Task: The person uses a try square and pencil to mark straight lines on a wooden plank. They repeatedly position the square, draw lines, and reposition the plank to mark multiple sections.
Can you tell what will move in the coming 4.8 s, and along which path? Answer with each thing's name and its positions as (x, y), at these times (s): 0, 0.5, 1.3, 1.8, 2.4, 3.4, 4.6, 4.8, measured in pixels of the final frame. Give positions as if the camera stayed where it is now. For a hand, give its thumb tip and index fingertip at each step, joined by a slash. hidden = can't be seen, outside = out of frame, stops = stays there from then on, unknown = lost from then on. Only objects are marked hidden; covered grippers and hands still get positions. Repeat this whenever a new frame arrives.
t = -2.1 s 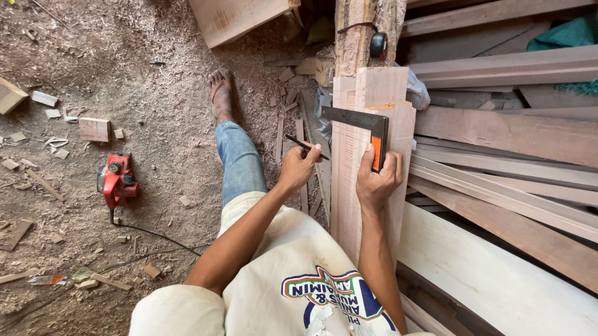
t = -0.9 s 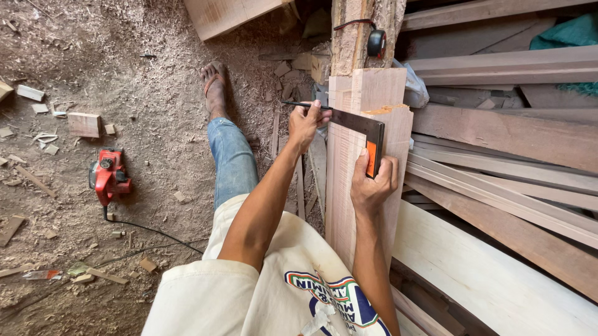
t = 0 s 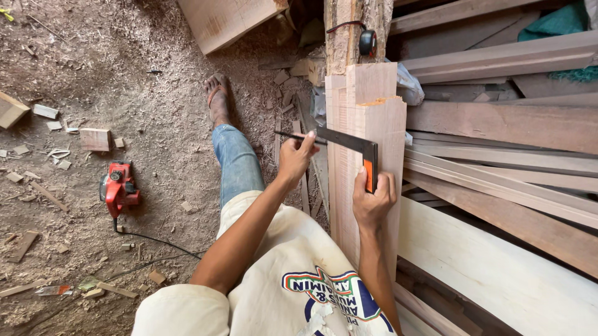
black pencil: (301, 138) (301, 150) (302, 147) (303, 146) (320, 131) (298, 124) (312, 128) (308, 126)
left hand: (312, 133)/(314, 144) (312, 147)/(313, 155) (312, 144)/(313, 152) (314, 143)/(315, 151) (329, 129)/(334, 135) (305, 117)/(311, 123) (322, 125)/(325, 126) (318, 123)/(320, 125)

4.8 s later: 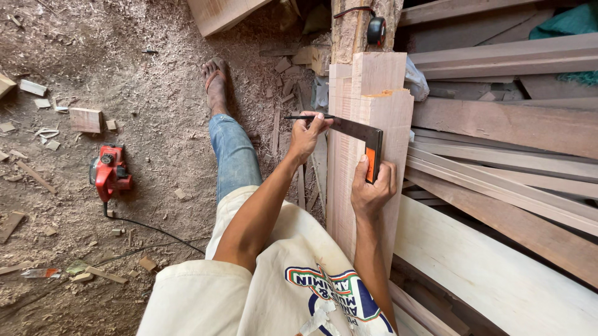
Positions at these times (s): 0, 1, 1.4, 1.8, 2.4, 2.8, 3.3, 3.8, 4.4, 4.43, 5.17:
steel try square with orange and black handle: (362, 131) (362, 133) (365, 133) (369, 136) (366, 168) (340, 210) (202, 173) (168, 185) (195, 202) (196, 202) (238, 214)
black pencil: (309, 117) (328, 123) (332, 123) (339, 123) (221, 121) (241, 161) (183, 160) (134, 182) (162, 193) (164, 196) (229, 213)
left hand: (320, 114)/(322, 116) (341, 122)/(340, 125) (348, 121)/(350, 122) (353, 124)/(352, 125) (236, 121)/(238, 128) (248, 162)/(257, 169) (196, 164)/(218, 155) (146, 191)/(176, 175) (178, 206)/(201, 190) (181, 209)/(203, 193) (240, 225)/(247, 217)
right hand: (365, 157)/(371, 167) (365, 157)/(371, 167) (366, 157)/(372, 168) (366, 158)/(373, 168) (369, 194)/(376, 203) (335, 221)/(338, 226) (188, 221)/(209, 199) (149, 216)/(170, 199) (172, 221)/(181, 224) (173, 223)/(181, 226) (224, 237)/(226, 241)

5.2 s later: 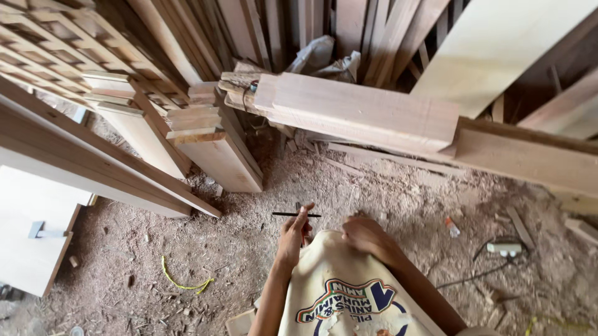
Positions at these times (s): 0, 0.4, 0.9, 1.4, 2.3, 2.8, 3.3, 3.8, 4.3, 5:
steel try square with orange and black handle: (300, 210) (328, 206) (343, 208) (330, 190) (322, 156) (350, 158) (362, 160) (377, 125) (430, 107) (433, 113)
black pencil: (296, 215) (322, 199) (332, 196) (321, 175) (320, 157) (355, 153) (414, 150) (411, 162) (436, 149) (435, 146)
left hand: (303, 211)/(312, 206) (327, 193)/(338, 194) (336, 190)/(347, 187) (325, 170)/(337, 170) (328, 152)/(337, 158) (358, 164)/(361, 167) (381, 172)/(361, 144) (393, 163)/(396, 126) (402, 151)/(432, 121) (400, 149)/(424, 126)
right hand: (345, 233)/(351, 234) (378, 253)/(379, 251) unknown

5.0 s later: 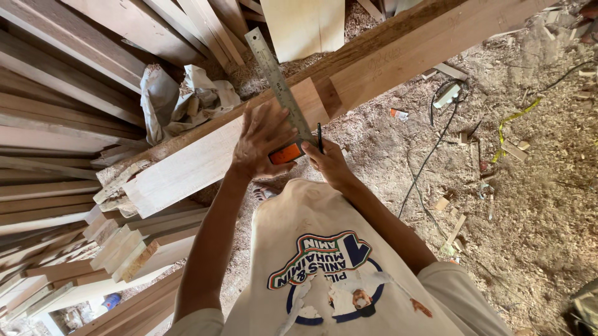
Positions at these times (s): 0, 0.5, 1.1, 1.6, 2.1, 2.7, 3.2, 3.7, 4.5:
steel try square with orange and black handle: (293, 110) (291, 110) (289, 107) (288, 106) (288, 108) (192, 202) (282, 127) (283, 114) (284, 111)
black pencil: (320, 138) (319, 137) (341, 123) (321, 145) (309, 63) (295, 100) (321, 150) (312, 141) (313, 139)
left hand: (295, 165)/(296, 131) (295, 166)/(295, 132) (296, 167)/(298, 131) (296, 169)/(299, 129) (293, 154)/(294, 130) (206, 232)/(198, 228) (303, 171)/(301, 159) (286, 169)/(290, 134) (289, 168)/(291, 135)
right hand: (305, 145)/(305, 151) (304, 145)/(303, 150) (333, 115)/(328, 123) (308, 136)/(311, 133) (301, 63)/(296, 62) (290, 96)/(285, 106) (307, 155)/(308, 160) (296, 144)/(298, 152) (296, 144)/(300, 152)

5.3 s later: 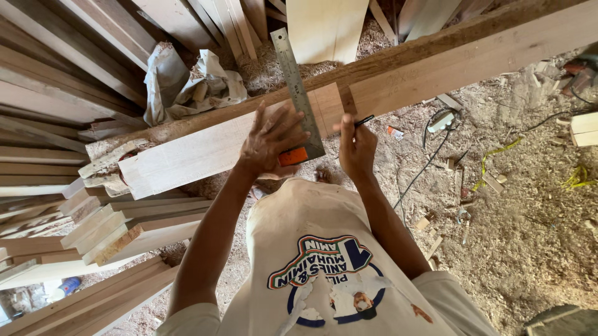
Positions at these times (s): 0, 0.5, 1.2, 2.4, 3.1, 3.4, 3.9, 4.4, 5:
steel try square with orange and black handle: (303, 110) (303, 109) (181, 182) (173, 165) (173, 166) (171, 166) (172, 166) (167, 167) (166, 172)
black pencil: (358, 123) (322, 107) (245, 128) (189, 138) (162, 144) (134, 131) (130, 132) (158, 131) (132, 149)
left hand: (301, 174)/(309, 134) (300, 171)/(309, 135) (182, 212)/(192, 211) (195, 183)/(200, 178) (192, 183)/(198, 178) (190, 182)/(195, 179) (191, 181)/(198, 178) (187, 183)/(194, 179) (184, 184)/(190, 181)
right hand: (342, 119)/(335, 124) (315, 104)/(314, 95) (239, 128)/(234, 120) (182, 138)/(184, 138) (154, 147)/(162, 146) (131, 149)/(145, 143) (126, 146)/(140, 141) (150, 139)/(159, 142) (130, 167)/(147, 159)

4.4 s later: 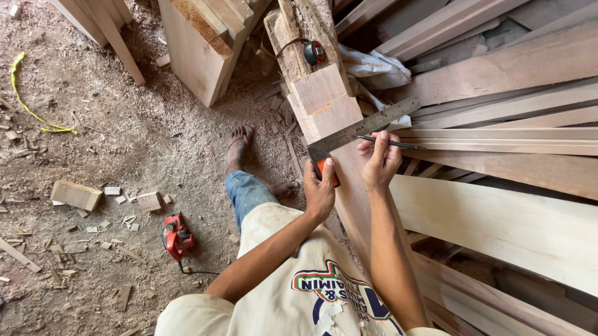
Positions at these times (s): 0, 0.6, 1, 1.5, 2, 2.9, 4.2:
steel try square with orange and black handle: (343, 136) (340, 137) (349, 133) (335, 117) (334, 115) (336, 115) (362, 152)
black pencil: (392, 143) (374, 115) (330, 135) (379, 148) (376, 146) (384, 80) (423, 265)
left hand: (329, 160)/(329, 161) (330, 160)/(328, 159) (333, 163)/(326, 160) (321, 141)/(321, 143) (319, 139)/(321, 141) (322, 136)/(318, 140) (335, 177)/(334, 173)
right hand: (384, 135)/(374, 136) (356, 113)/(356, 121) (314, 137)/(314, 142) (377, 140)/(364, 140) (375, 138)/(361, 140) (372, 75)/(374, 81) (419, 250)/(431, 248)

